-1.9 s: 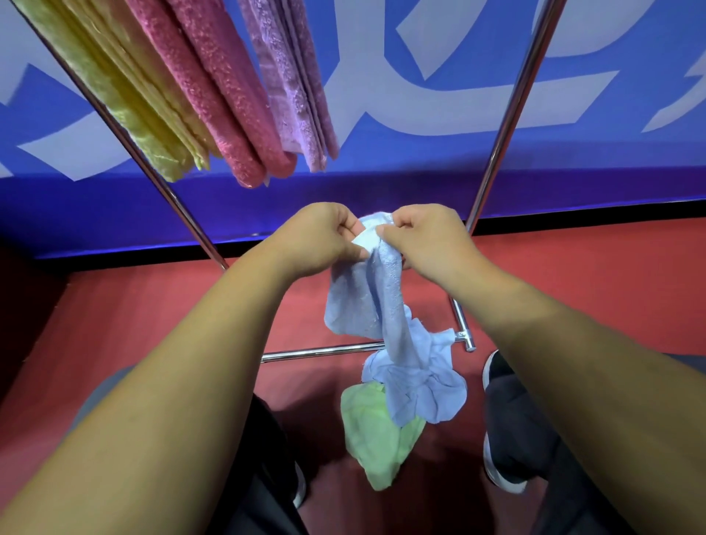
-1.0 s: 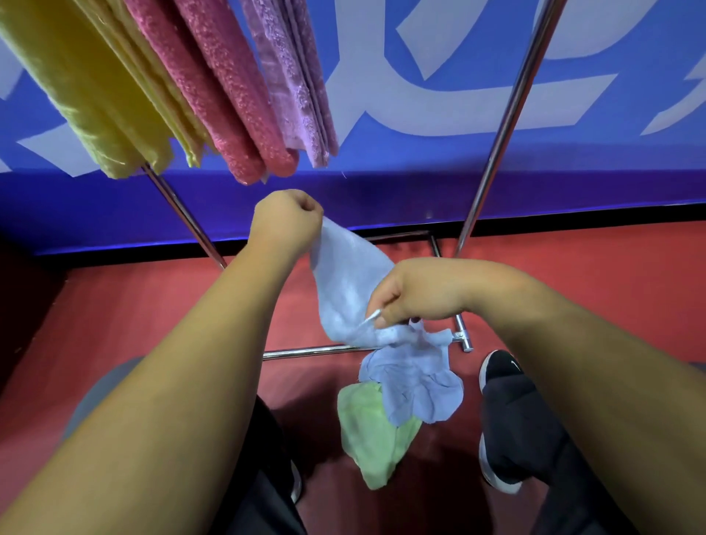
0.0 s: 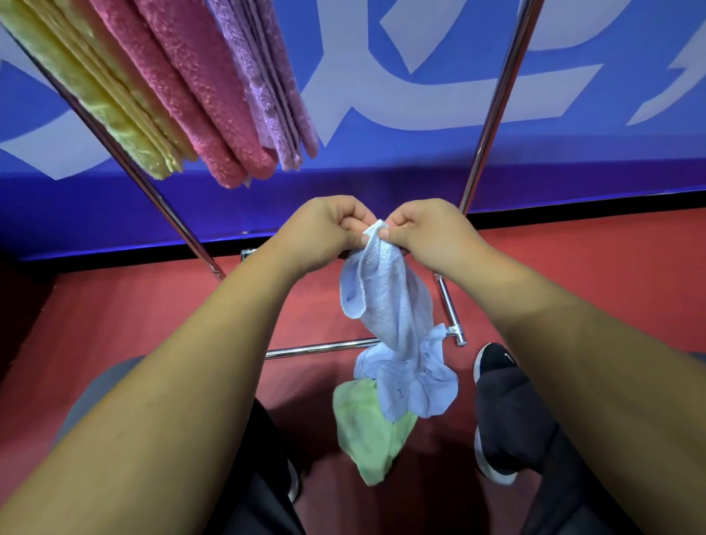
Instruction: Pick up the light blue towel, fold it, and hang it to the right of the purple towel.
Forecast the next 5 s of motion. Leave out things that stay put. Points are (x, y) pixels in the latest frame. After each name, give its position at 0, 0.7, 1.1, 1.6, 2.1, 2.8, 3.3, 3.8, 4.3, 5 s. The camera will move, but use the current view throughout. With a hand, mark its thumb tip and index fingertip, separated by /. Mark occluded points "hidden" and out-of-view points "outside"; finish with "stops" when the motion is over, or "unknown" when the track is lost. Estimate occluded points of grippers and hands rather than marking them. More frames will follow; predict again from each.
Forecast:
light blue towel: (388, 292) (382, 299) (382, 285) (378, 264) (389, 246) (366, 307) (373, 341) (357, 297) (374, 230) (343, 151)
left hand: (365, 246)/(371, 235) (367, 236)/(380, 222) (360, 215)/(361, 210) (344, 187)/(341, 188) (312, 149)/(310, 152) outside outside/(336, 50) (341, 173)/(361, 145) (276, 82)/(270, 79) outside
right hand: (382, 232)/(388, 238) (374, 235)/(400, 233) (382, 228)/(379, 235) (404, 228)/(429, 237) (443, 154)/(440, 155) outside/(327, 6) (337, 54)/(337, 70) (374, 67)/(357, 98) outside outside

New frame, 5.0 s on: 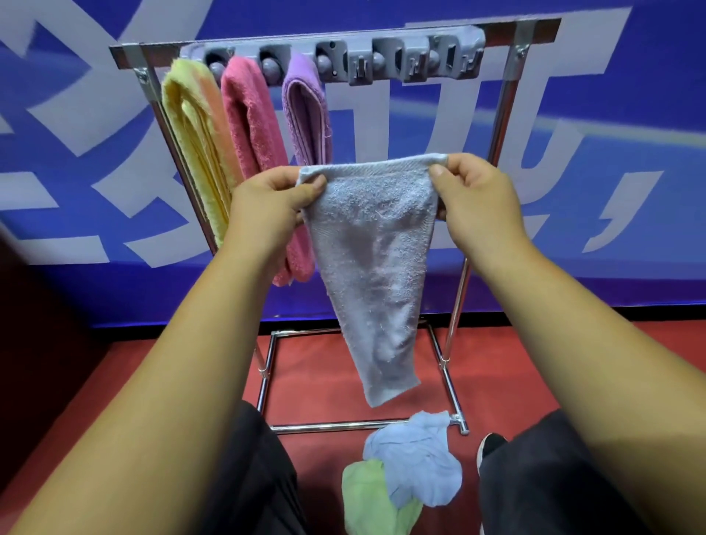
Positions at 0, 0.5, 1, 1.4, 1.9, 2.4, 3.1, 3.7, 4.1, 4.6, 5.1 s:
light blue towel: (375, 276) (380, 295) (381, 317) (386, 326) (385, 337) (387, 322) (388, 302) (393, 309) (398, 323) (394, 328) (377, 345)
left hand: (323, 186)/(323, 181) (320, 188)/(333, 198) (337, 239)/(345, 238) (369, 272)/(376, 265) (379, 284)/(383, 269) (376, 264)/(380, 258) (381, 175)/(385, 175) (366, 224)/(376, 233) (384, 310)/(384, 298) (388, 301)/(389, 288) (358, 290)/(364, 291)
right hand: (432, 163)/(421, 172) (436, 184)/(426, 187) (421, 237)/(413, 241) (402, 268)/(396, 264) (388, 283)/(381, 277) (406, 262)/(398, 252) (409, 204)/(405, 208) (399, 234)/(396, 236) (404, 262)/(403, 269) (414, 258)/(405, 269) (381, 291)/(381, 305)

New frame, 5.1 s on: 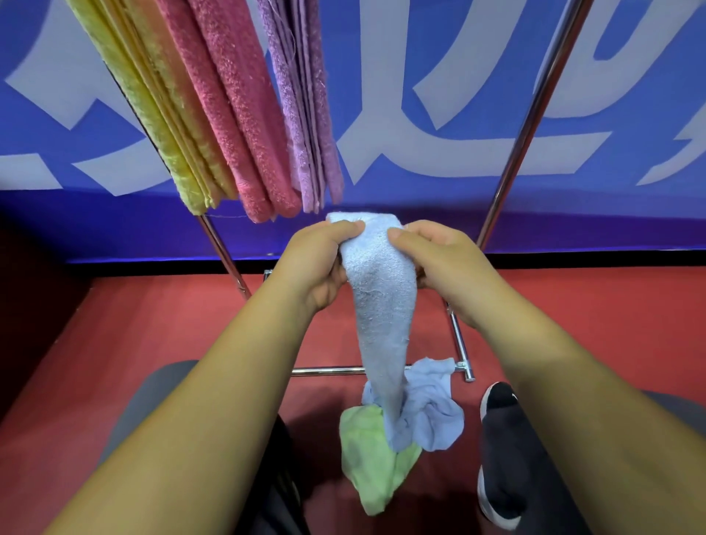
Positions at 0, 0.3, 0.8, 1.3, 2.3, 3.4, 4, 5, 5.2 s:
light blue towel: (383, 303) (390, 296) (414, 286) (387, 286) (402, 281) (405, 249) (401, 269) (399, 263) (419, 216)
left hand: (360, 231)/(367, 231) (371, 226)/(387, 226) (398, 245)/(403, 230) (375, 226)/(395, 228) (389, 238)/(398, 234) (401, 276)/(396, 261) (378, 263)/(384, 267) (343, 192)/(346, 191) (353, 106)/(354, 106)
right hand: (391, 233)/(391, 252) (399, 228)/(397, 232) (424, 215)/(423, 228) (409, 227)/(402, 227) (420, 226)/(419, 210) (427, 230)/(424, 187) (431, 243)/(428, 204) (443, 172)/(449, 170) (483, 80)/(489, 74)

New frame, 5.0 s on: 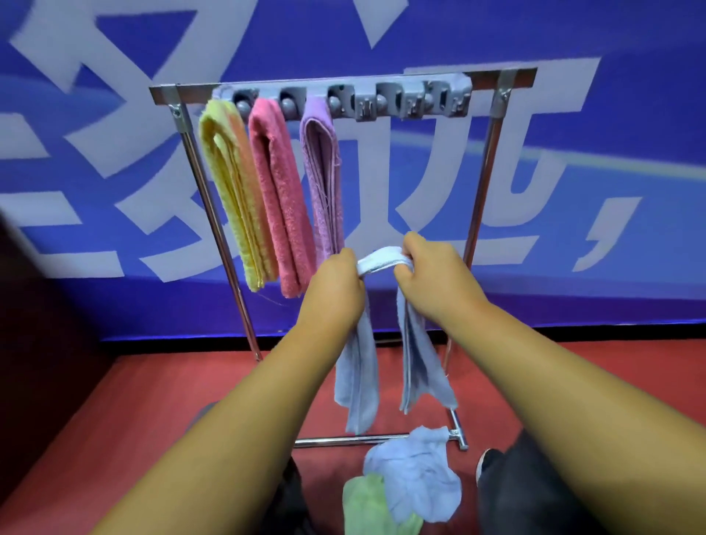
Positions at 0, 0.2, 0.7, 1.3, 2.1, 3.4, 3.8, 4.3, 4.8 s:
light blue towel: (386, 314) (394, 287) (384, 264) (377, 195) (372, 214) (367, 205) stops
left hand: (352, 274)/(354, 273) (359, 232)/(359, 231) (362, 149)/(359, 159) (334, 77)/(337, 70) (350, 129)/(348, 135) (352, 230)/(349, 239) (353, 240)/(356, 243) (355, 240)/(356, 246) (358, 279)/(371, 270)
right hand: (407, 263)/(411, 262) (420, 222)/(423, 219) (409, 168)/(418, 172) (412, 59)/(418, 56) (395, 149)/(396, 153) (395, 230)/(395, 237) (367, 240)/(371, 238) (387, 239)/(390, 245) (379, 249)/(377, 247)

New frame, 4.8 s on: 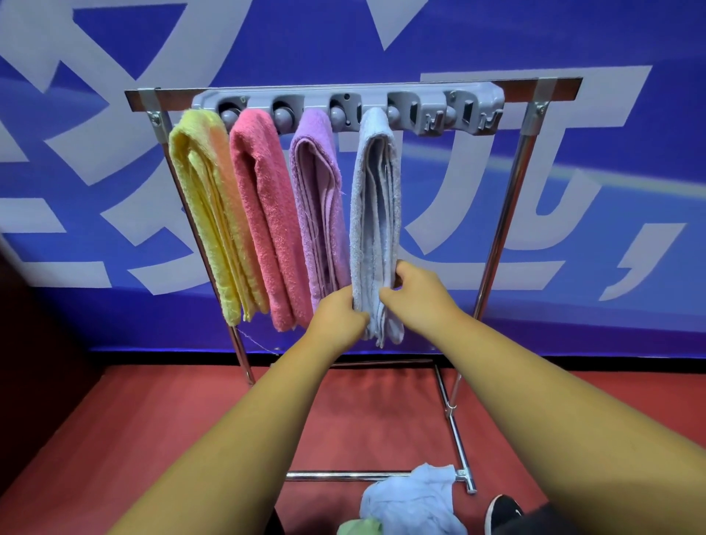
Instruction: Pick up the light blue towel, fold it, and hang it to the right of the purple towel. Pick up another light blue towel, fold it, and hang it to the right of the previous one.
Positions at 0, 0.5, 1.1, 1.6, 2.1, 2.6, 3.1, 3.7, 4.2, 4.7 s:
light blue towel: (375, 226) (374, 223) (381, 227) (375, 222) (379, 305) stops
light blue towel: (416, 505) (416, 505) (416, 505) (416, 505) (416, 505) (416, 505) (410, 492) (410, 489) (399, 488) (382, 448)
left hand: (359, 321)/(374, 312) (377, 309)/(381, 304) (361, 321)/(362, 325) (368, 332)/(360, 339) (365, 410)/(364, 415) (371, 487)/(369, 488) outside/(397, 521) (387, 492)/(391, 481) (384, 438)/(391, 443) (361, 372)/(366, 375)
right hand: (385, 288)/(382, 285) (387, 290)/(388, 295) (404, 295)/(407, 293) (397, 323)/(399, 315) (402, 398)/(400, 401) (410, 497)/(411, 501) outside (406, 502)/(404, 481) (393, 467)/(400, 447) (390, 377)/(395, 384)

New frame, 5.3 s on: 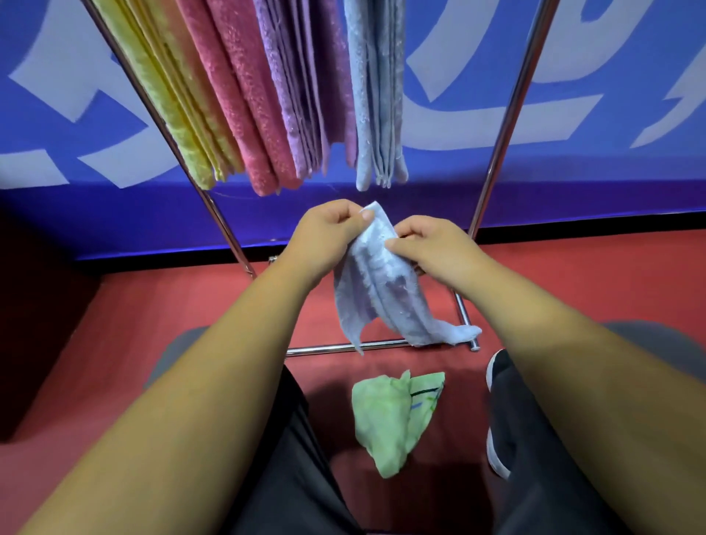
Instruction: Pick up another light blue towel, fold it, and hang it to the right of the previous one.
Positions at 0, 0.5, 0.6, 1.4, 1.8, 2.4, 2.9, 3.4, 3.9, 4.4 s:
light blue towel: (386, 285) (391, 283) (396, 279) (389, 302) (397, 288) (379, 298) (390, 305) (402, 300) (403, 294) (418, 272)
left hand: (370, 215)/(365, 231) (381, 228)/(369, 243) (378, 231)/(363, 249) (378, 251)/(380, 245) (359, 268)/(354, 258) (349, 219)/(345, 231) (376, 239)/(381, 225) (390, 245)/(398, 238) (391, 230)/(396, 234) (378, 245)/(378, 238)
right hand: (389, 244)/(391, 246) (404, 209)/(405, 216) (418, 201)/(417, 210) (388, 246)/(388, 254) (416, 229)/(424, 242) (387, 288)/(382, 289) (397, 250)/(393, 247) (407, 235)/(414, 238) (409, 227)/(414, 225) (448, 193)/(455, 196)

